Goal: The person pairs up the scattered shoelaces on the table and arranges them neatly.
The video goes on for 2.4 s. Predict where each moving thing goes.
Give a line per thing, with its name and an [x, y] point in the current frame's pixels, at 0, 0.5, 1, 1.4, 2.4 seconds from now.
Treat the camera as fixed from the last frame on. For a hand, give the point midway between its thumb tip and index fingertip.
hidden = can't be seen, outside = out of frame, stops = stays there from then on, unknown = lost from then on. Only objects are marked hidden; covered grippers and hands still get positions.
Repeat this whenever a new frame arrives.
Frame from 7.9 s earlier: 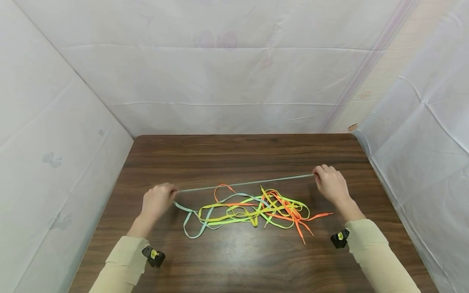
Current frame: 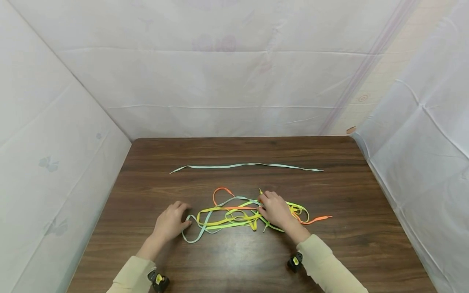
light blue shoelace: [200, 234] [200, 234] [200, 233] [202, 229] [214, 208]
left hand: [184, 216] [182, 219] [181, 221] [180, 221] [163, 212]
right hand: [253, 205] [255, 204] [254, 198] [257, 197] [279, 190]

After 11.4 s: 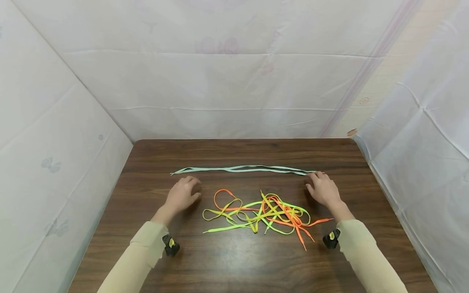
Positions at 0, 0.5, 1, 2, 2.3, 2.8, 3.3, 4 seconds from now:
yellow shoelace: [237, 212] [237, 212] [237, 212] [237, 211] [236, 209] [232, 206] [227, 205] [231, 200]
left hand: [193, 189] [201, 203] [202, 212] [197, 208] [192, 205] [184, 202] [174, 201] [168, 199]
right hand: [302, 180] [291, 187] [281, 195] [263, 215] [263, 217] [265, 217] [271, 208] [284, 199]

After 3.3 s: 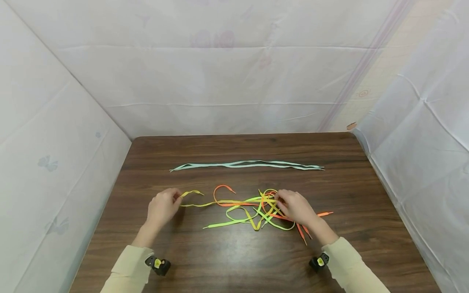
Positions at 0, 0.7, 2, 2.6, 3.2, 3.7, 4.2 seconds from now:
yellow shoelace: [226, 201] [231, 196] [243, 188] [247, 185] [246, 179] stops
left hand: [174, 198] [168, 196] [164, 194] [162, 190] [161, 182] [162, 178] [162, 176]
right hand: [270, 204] [284, 194] [311, 184] [318, 182] [320, 176] [319, 173] [317, 171]

